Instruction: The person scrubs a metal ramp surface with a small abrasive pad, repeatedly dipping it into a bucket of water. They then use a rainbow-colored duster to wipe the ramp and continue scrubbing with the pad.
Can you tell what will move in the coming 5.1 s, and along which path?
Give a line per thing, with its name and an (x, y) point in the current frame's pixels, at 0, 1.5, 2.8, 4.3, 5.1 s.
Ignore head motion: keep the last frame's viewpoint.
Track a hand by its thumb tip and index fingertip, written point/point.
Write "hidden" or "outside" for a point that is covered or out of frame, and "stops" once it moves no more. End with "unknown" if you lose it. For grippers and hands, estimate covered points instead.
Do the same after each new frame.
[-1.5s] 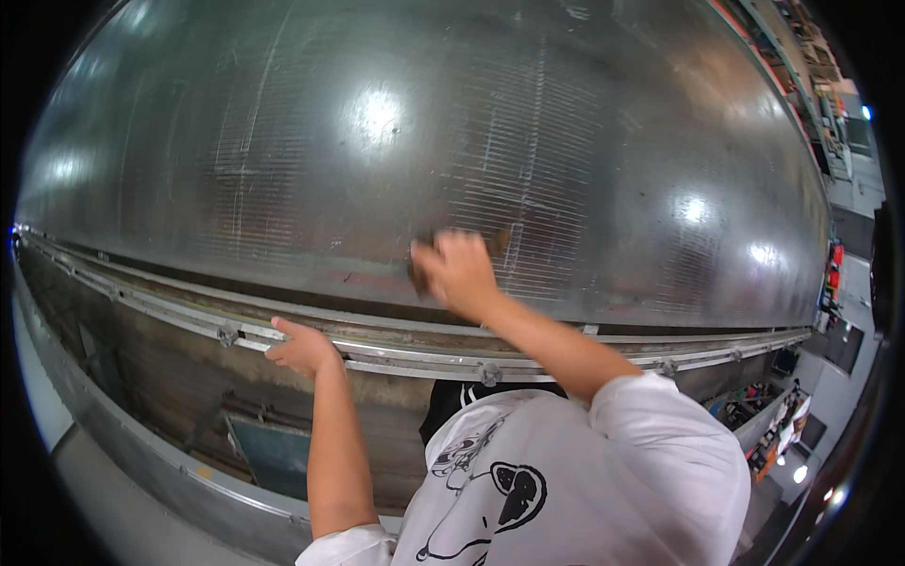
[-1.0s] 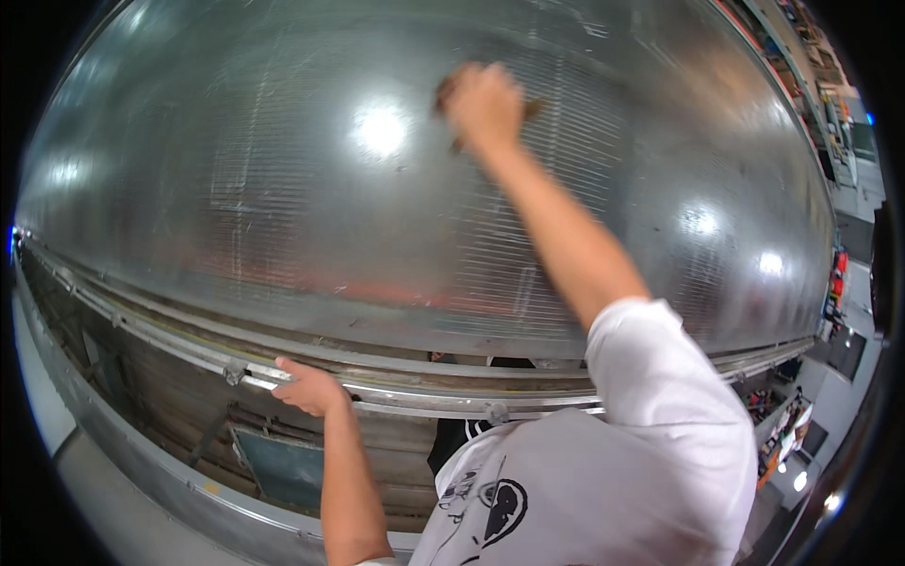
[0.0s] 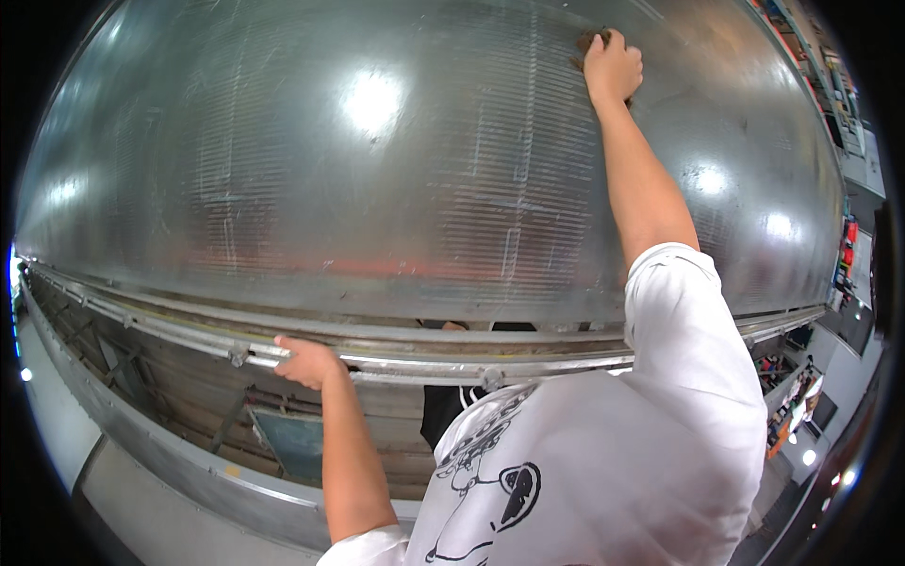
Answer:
small dark brown scrubbing pad: (597, 47) (337, 3) (284, 16) (219, 123) (219, 270)
left hand: (276, 338)/(283, 368) (129, 306)/(150, 332) (131, 312)/(150, 337) (135, 307)/(154, 328) (152, 313)/(164, 330)
right hand: (580, 37)/(588, 39) (322, 9)/(343, 1) (269, 26)/(288, 19) (217, 121)/(225, 115) (209, 254)/(213, 236)

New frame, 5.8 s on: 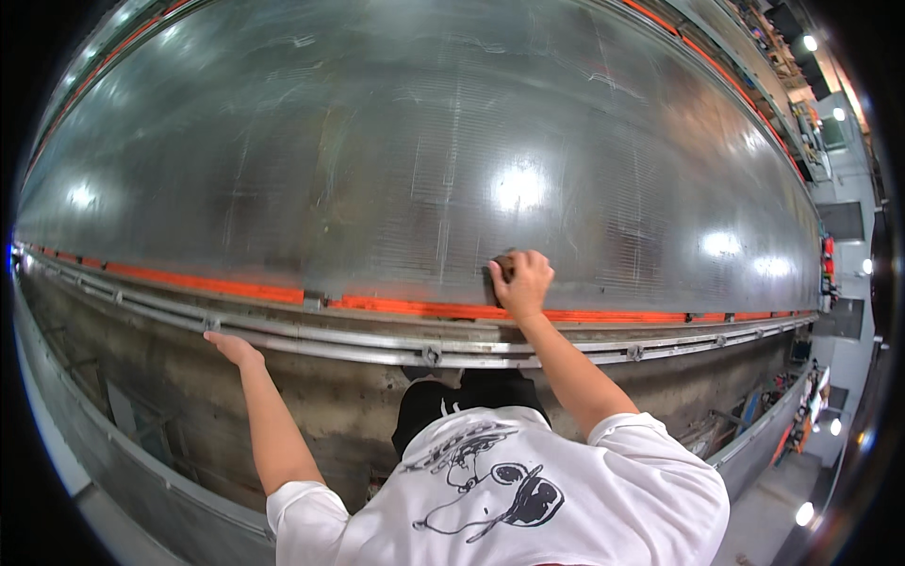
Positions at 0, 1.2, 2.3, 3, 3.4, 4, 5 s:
small dark brown scrubbing pad: (506, 267) (494, 77) (397, 224) (452, 262) (334, 257) (486, 85) (296, 232)
left hand: (205, 333)/(218, 339) (217, 316)/(218, 350) (225, 316)/(226, 349) (224, 313)/(228, 342) (224, 308)/(228, 339) (225, 320)/(225, 353) (73, 366)/(45, 372)
right hand: (497, 261)/(512, 260) (485, 73)/(499, 78) (386, 218)/(402, 210) (446, 251)/(458, 248) (339, 254)/(348, 251) (492, 66)/(503, 78) (291, 209)/(306, 212)

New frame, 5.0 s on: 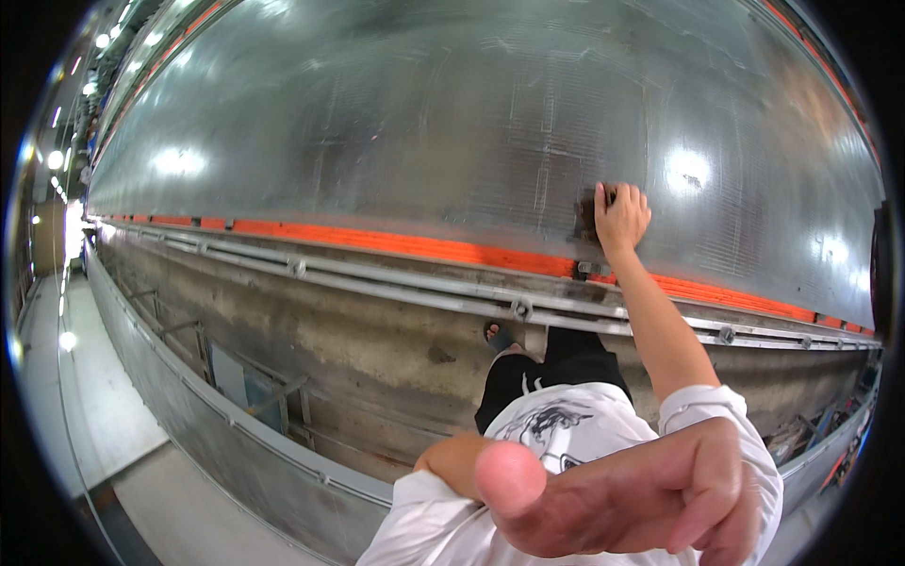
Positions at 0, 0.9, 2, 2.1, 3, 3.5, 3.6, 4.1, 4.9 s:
small dark brown scrubbing pad: (600, 207) (575, 223) (553, 38) (549, 42) (469, 134) (510, 76) (461, 132) (521, 135) (377, 145)
left hand: (472, 459)/(655, 541) (439, 157)/(587, 212) (335, 242)/(339, 255) (339, 238)/(341, 254) (351, 228)/(350, 248) (353, 226)/(351, 244) (346, 227)/(345, 245) (346, 226)/(348, 244) (344, 240)/(346, 256)
right hand: (597, 182)/(611, 188) (575, 206)/(591, 211) (549, 20)/(565, 25) (541, 30)/(558, 37) (464, 124)/(481, 128) (509, 59)/(523, 66) (464, 126)/(479, 123) (529, 120)/(539, 122) (377, 136)/(382, 125)

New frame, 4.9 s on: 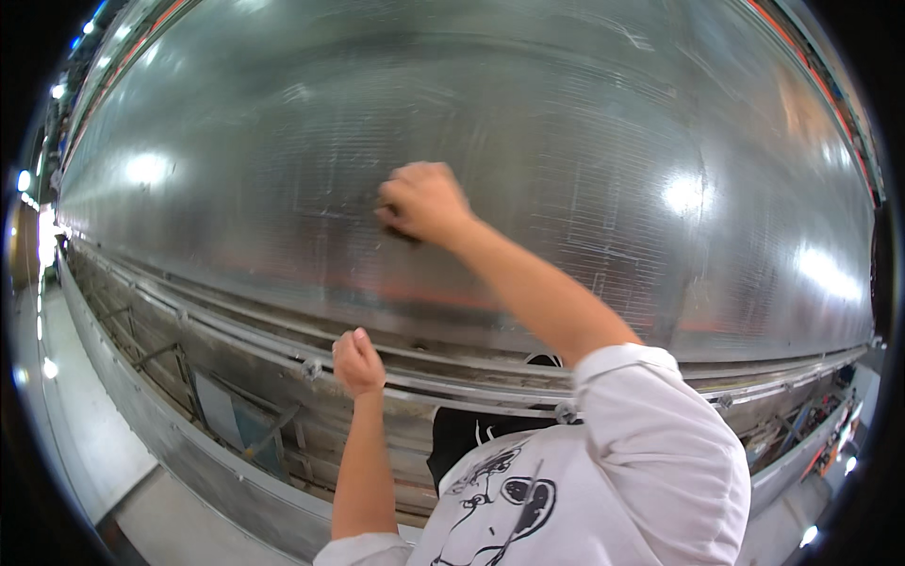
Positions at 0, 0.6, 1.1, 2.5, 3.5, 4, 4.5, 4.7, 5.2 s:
small dark brown scrubbing pad: (396, 216) (469, 293) (434, 48) (357, 117) (339, 42) (367, 209) (327, 181) (447, 46) (401, 201)
left hand: (359, 328)/(361, 342) (274, 295)/(290, 298) (216, 278)/(225, 289) (227, 276)/(232, 291) (227, 271)/(230, 286) (226, 267)/(230, 283) (224, 278)/(229, 292) (226, 273)/(232, 286) (217, 273)/(224, 283)
right hand: (396, 203)/(402, 187) (457, 282)/(479, 281) (419, 24)/(443, 21) (344, 102)/(365, 100) (322, 35)/(345, 24) (357, 198)/(372, 188) (318, 178)/(332, 168) (448, 25)/(469, 36) (398, 184)/(416, 184)

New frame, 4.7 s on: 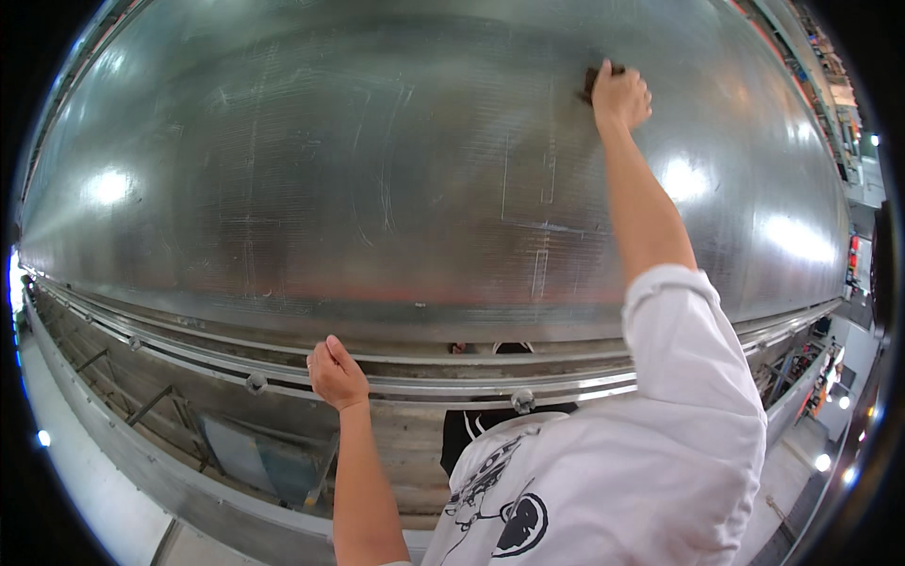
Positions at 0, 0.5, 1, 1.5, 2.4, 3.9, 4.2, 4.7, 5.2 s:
small dark brown scrubbing pad: (600, 81) (576, 228) (396, 285) (348, 62) (344, 55) (248, 127) (235, 118) (216, 156) (301, 280)
left hand: (331, 338)/(335, 351) (317, 340)/(317, 349) (254, 347)/(277, 345) (179, 332)/(188, 341) (180, 329)/(189, 341) (173, 314)/(182, 327) (172, 311)/(182, 322) (173, 313)/(184, 323) (166, 304)/(180, 313)
right hand: (609, 64)/(621, 77) (580, 213)/(585, 211) (389, 274)/(409, 275) (341, 39)/(364, 36) (326, 19)/(350, 13) (238, 111)/(258, 104) (229, 109)/(247, 103) (209, 146)/(225, 139) (291, 266)/(308, 273)

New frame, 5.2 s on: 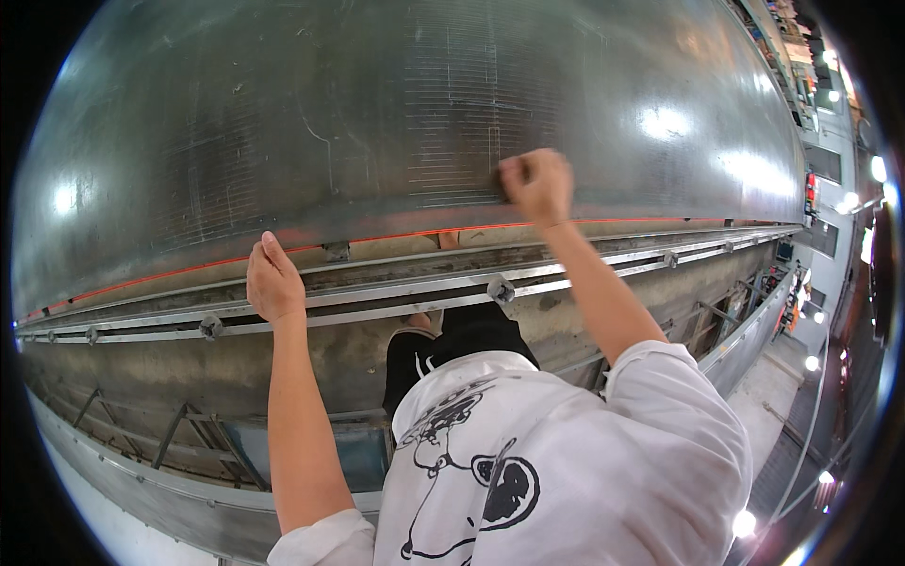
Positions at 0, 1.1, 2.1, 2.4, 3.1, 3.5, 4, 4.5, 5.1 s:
small dark brown scrubbing pad: (511, 177) (308, 37) (463, 162) (256, 106) (224, 84) (228, 83) (207, 2) (223, 189) (286, 181)
left hand: (267, 233)/(275, 250) (264, 262)/(272, 281) (116, 298)/(138, 299) (113, 286)/(124, 293) (118, 294)/(130, 301) (115, 288)/(128, 295) (119, 290)/(131, 297) (114, 281)/(127, 287) (113, 281)/(127, 287)
right hand: (504, 162)/(515, 171) (332, 3)/(349, 3) (467, 143)/(485, 156) (246, 90)/(268, 90) (218, 76)/(234, 77) (221, 68)/(237, 69) outside (215, 174)/(229, 175) (266, 164)/(285, 172)

